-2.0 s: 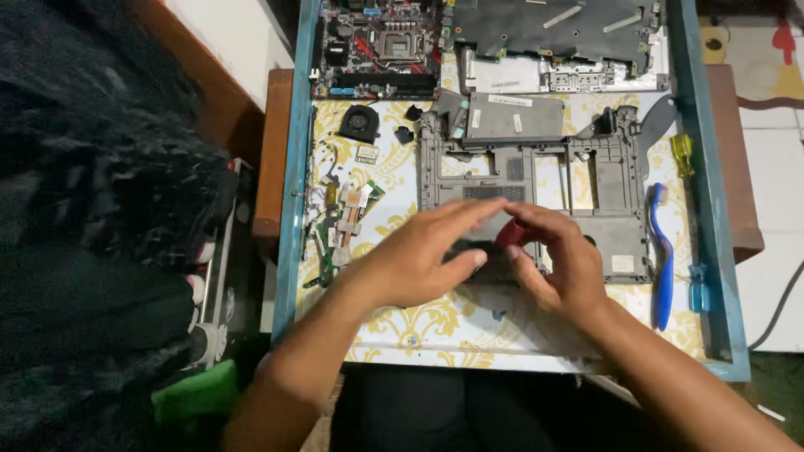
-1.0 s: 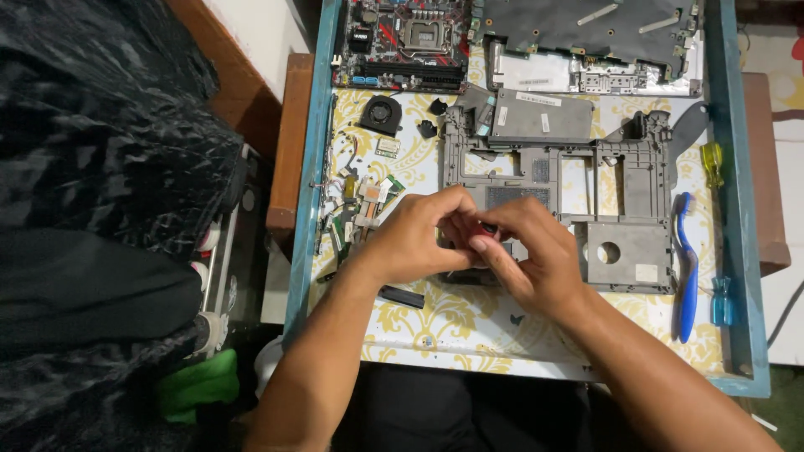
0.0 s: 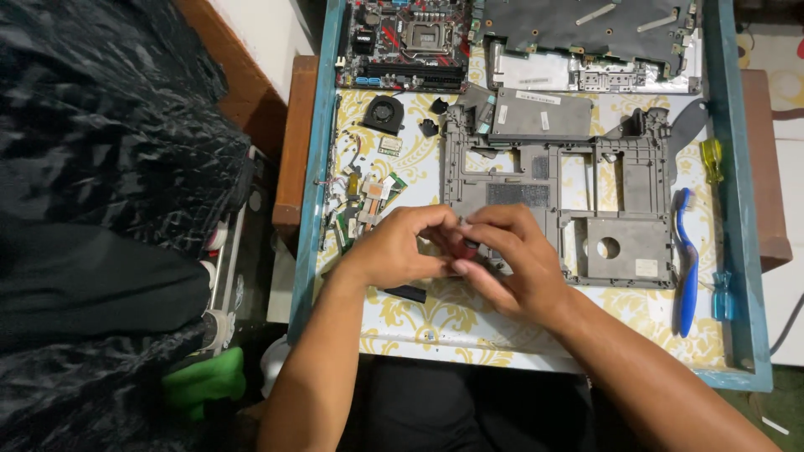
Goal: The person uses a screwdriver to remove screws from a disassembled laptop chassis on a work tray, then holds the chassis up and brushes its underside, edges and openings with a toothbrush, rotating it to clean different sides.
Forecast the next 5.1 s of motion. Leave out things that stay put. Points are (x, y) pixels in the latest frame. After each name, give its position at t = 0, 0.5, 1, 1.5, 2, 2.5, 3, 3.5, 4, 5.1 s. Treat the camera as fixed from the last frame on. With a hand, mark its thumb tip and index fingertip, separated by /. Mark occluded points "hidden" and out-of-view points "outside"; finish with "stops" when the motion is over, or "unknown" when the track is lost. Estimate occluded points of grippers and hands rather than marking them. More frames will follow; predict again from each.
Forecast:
red-handled screwdriver: (464, 247) (465, 241) (471, 238) (468, 235) (468, 229) (470, 228) (465, 233) (463, 233) (466, 237) (468, 229)
left hand: (459, 273)/(460, 248) (461, 267)/(474, 245) (454, 258)/(464, 246) (454, 259)/(465, 239) (460, 254)/(467, 231) (460, 255)/(468, 232) (459, 253)/(472, 228) (455, 256)/(468, 241) (462, 263)/(461, 240) (462, 253)/(474, 237)
right hand: (461, 260)/(464, 226) (468, 248)/(472, 214) (472, 243)/(467, 205) (468, 242)/(468, 206) (470, 235)/(471, 204) (472, 234)/(470, 203) (469, 245)/(464, 218) (475, 242)/(470, 207) (465, 248)/(469, 211) (472, 236)/(473, 206)

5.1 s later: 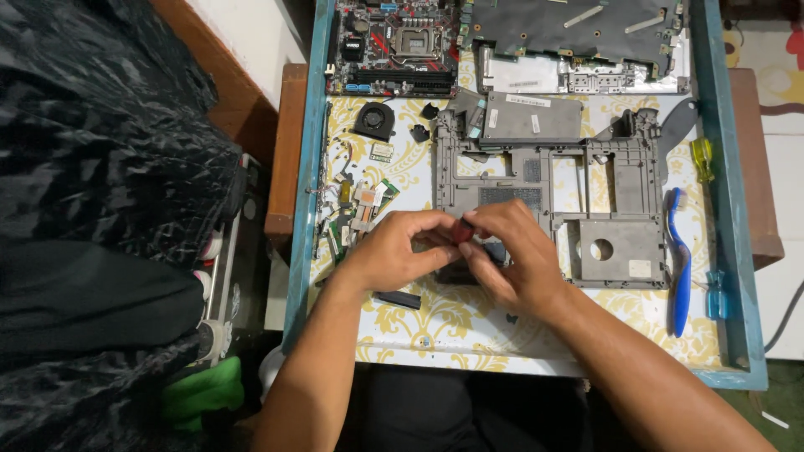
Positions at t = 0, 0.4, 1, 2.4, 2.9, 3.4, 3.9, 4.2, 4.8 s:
red-handled screwdriver: (460, 234) (452, 242) (458, 240) (463, 235) (459, 233) (551, 194) (530, 194) (527, 195) (551, 172)
left hand: (455, 258)/(467, 242) (459, 266)/(453, 242) (450, 264)/(463, 252) (459, 260)/(453, 240) (461, 254)/(447, 239) (423, 196)/(419, 193) (419, 150)/(415, 124) (418, 152)/(419, 142) (451, 165)/(450, 147)
right hand: (464, 241)/(464, 212) (455, 252)/(457, 220) (464, 250)/(454, 225) (462, 246)/(461, 214) (461, 244)/(469, 204) (543, 190)/(592, 155) (514, 198)/(542, 160) (512, 202)/(537, 165) (552, 175)/(606, 160)

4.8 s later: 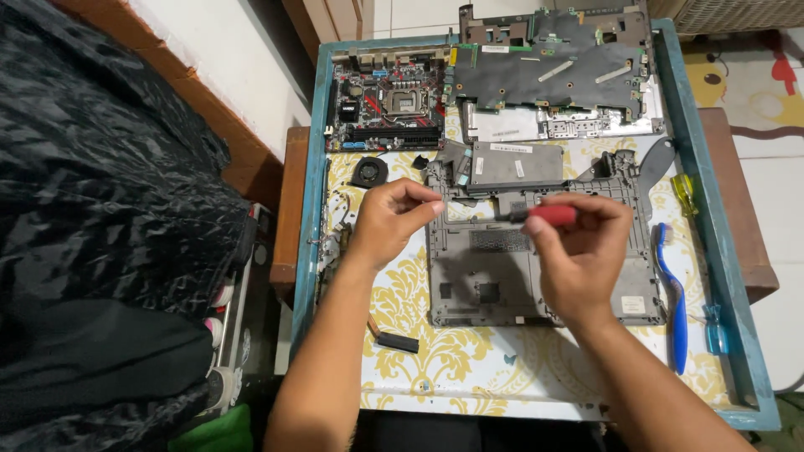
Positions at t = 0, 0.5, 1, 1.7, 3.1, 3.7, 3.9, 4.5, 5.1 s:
red-handled screwdriver: (528, 216) (532, 209) (531, 209) (526, 211) (531, 206) (543, 199) (540, 185) (537, 162) (631, 134)
gray laptop bottom chassis: (541, 241) (541, 241) (541, 241) (541, 241) (541, 241) (547, 239) (547, 238) (544, 235) (562, 241)
small black plastic hinge cover: hidden hidden hidden hidden (426, 182) (447, 173) (444, 174) (442, 167) (476, 191)
left hand: (441, 212)/(440, 196) (455, 215)/(452, 200) (452, 220)/(449, 205) (440, 214)/(442, 203) (426, 192)/(429, 182) (442, 175)/(445, 168) (439, 175)/(444, 172) (434, 171)/(442, 162) (480, 195)/(481, 192)
right hand: (529, 219)/(575, 203) (551, 206)/(591, 196) (552, 206)/(589, 195) (548, 217)/(582, 202) (554, 205)/(575, 203) (561, 198)/(589, 194) (562, 184)/(593, 179) (556, 159)/(593, 151) (650, 127)/(695, 126)

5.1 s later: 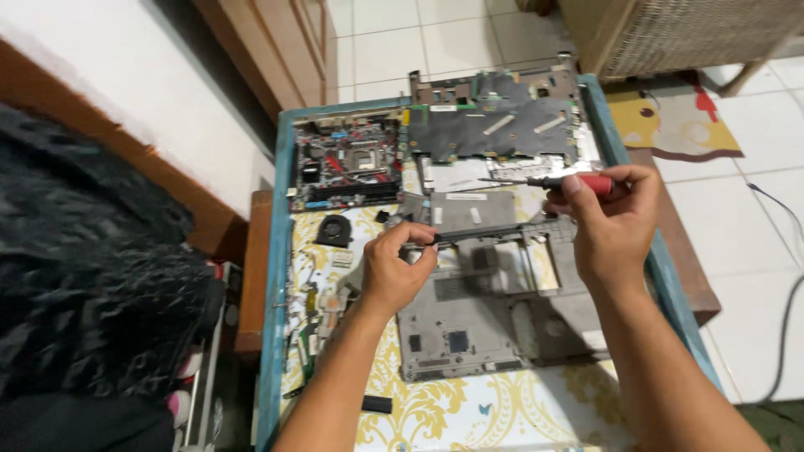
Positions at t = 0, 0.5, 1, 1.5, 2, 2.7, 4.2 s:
red-handled screwdriver: (555, 183) (611, 200) (607, 196) (649, 196) (640, 196) (627, 195) (631, 200)
gray rectangular cover plate with white labels: (474, 210) (474, 210) (474, 210) (474, 210) (510, 206) (503, 215) (503, 215)
small black plastic hinge cover: (427, 245) (528, 215) (523, 215) (491, 224) (528, 215) (527, 210) (550, 206)
left hand: (432, 248)/(431, 246) (535, 236)/(533, 189) (534, 230)/(527, 181) (498, 237)/(499, 218) (485, 193)/(487, 184) (521, 208)/(526, 206) (542, 205)/(547, 198)
right hand: (569, 177)/(608, 172) (632, 194)/(668, 191) (623, 191)/(657, 190) (670, 196)/(710, 191) (646, 190)/(689, 190) (650, 189)/(683, 189) (620, 194)/(661, 192)

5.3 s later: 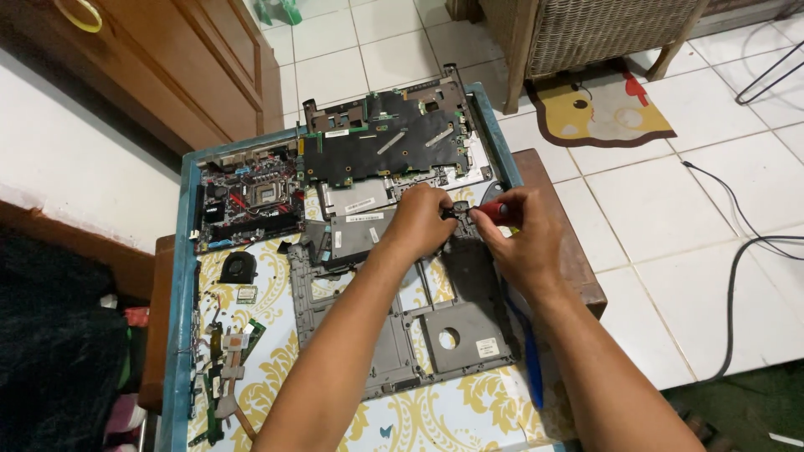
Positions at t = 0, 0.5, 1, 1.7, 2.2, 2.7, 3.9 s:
red-handled screwdriver: (485, 210) (487, 204) (489, 209) (480, 213) (466, 198) (457, 194) (463, 198)
right hand: (470, 213)/(499, 200) (478, 207)/(508, 196) (477, 210)/(507, 198) (467, 214)/(488, 203) (456, 203)/(463, 175) (452, 193)/(448, 166) (451, 186)/(455, 170)

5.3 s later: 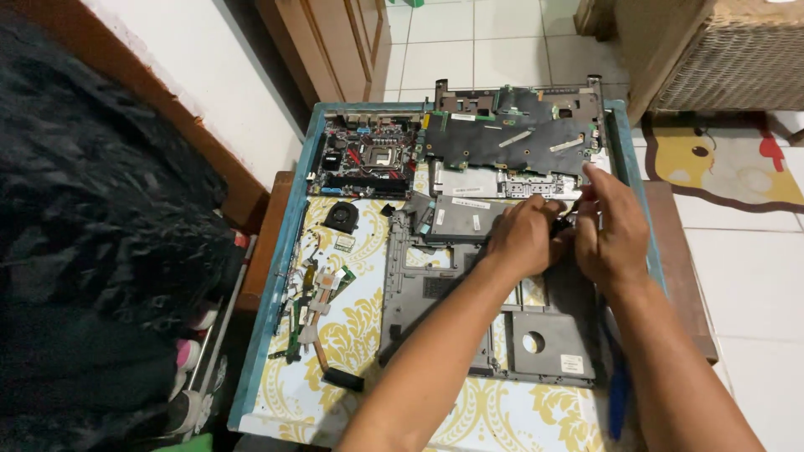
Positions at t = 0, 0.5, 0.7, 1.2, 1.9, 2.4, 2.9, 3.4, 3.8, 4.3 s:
red-handled screwdriver: (583, 201) (584, 199) (592, 201) (581, 200) (584, 197) (580, 214) (577, 222) stops
small black plastic hinge cover: (560, 223) (523, 231) stops
small black plastic hinge cover: (387, 210) (387, 210) (387, 210) (387, 206) (386, 202) (391, 210) (386, 215) (366, 214) (356, 225) hidden
left hand: (563, 242)/(557, 217) (376, 223)/(389, 206) (370, 229)/(385, 211) (382, 222)/(391, 205) (382, 216)/(380, 188) (390, 220)/(389, 191) (384, 225)/(388, 207) (368, 223)/(365, 207) (357, 233)/(355, 221) (366, 235)/(369, 231)
right hand: (587, 196)/(585, 165) (591, 201)/(602, 164) (591, 195)/(619, 173) (601, 206)/(608, 167) (598, 209)/(619, 180) (582, 208)/(594, 176) (599, 217)/(591, 197) (596, 212)/(595, 189) (593, 207)/(604, 191) (595, 207)/(605, 195)

